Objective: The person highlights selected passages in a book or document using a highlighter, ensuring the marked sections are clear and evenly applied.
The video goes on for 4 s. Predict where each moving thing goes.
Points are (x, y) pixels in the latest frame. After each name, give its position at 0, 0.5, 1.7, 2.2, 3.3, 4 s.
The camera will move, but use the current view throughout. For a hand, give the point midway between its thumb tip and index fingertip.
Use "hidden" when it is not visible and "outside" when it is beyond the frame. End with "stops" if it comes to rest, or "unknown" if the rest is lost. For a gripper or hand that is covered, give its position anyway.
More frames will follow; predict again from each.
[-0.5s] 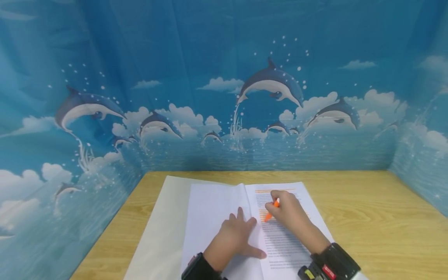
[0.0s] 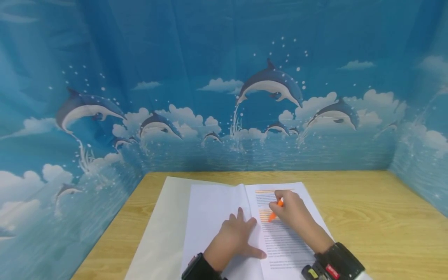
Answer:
orange highlighter: (277, 210) (282, 210) (301, 210) (310, 209) (318, 209) (270, 212)
right hand: (275, 207) (281, 207) (295, 203) (303, 204) (312, 203) (271, 207)

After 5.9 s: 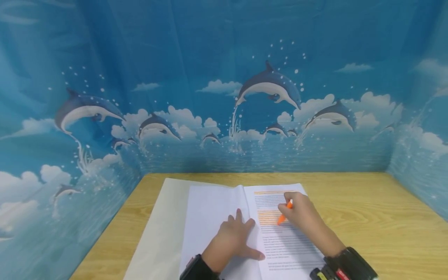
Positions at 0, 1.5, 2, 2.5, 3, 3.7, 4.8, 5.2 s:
orange highlighter: (286, 213) (304, 212) (313, 212) (315, 212) (316, 212) (313, 203) (318, 198) (315, 193)
left hand: (256, 240) (256, 240) (256, 240) (256, 240) (256, 240) (252, 234) outside (270, 232)
right hand: (284, 209) (298, 206) (306, 205) (309, 203) (311, 202) (311, 200) (313, 197) (309, 189)

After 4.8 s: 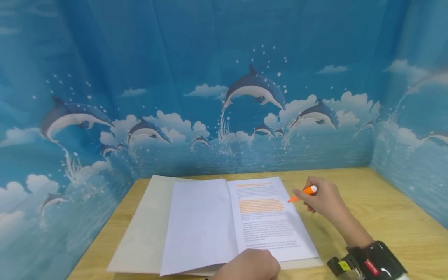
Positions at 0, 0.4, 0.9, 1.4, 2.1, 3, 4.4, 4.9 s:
orange highlighter: (303, 194) (309, 195) hidden (297, 208) (292, 207) (334, 199) (339, 212) (339, 212)
clear highlighter cap: hidden (260, 223) (251, 196) (256, 201) (254, 204) (311, 189) hidden (319, 198)
left hand: outside (258, 230) (252, 199) (252, 203) (250, 206) (208, 193) (142, 214) (145, 196)
right hand: (299, 193) (295, 187) (288, 192) (273, 203) (267, 205) (319, 203) (309, 208) (300, 221)

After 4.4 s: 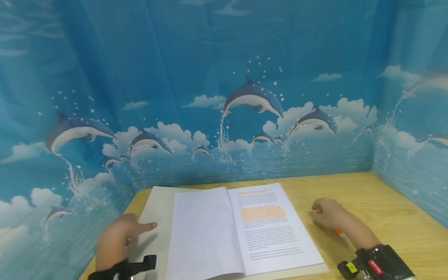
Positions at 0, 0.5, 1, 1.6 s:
white folder with printed pages: (225, 230) (226, 228) (248, 225) (261, 222)
left hand: (143, 223) (146, 205) (204, 198) (232, 220)
right hand: (310, 214) (302, 227) (300, 228) (299, 225)

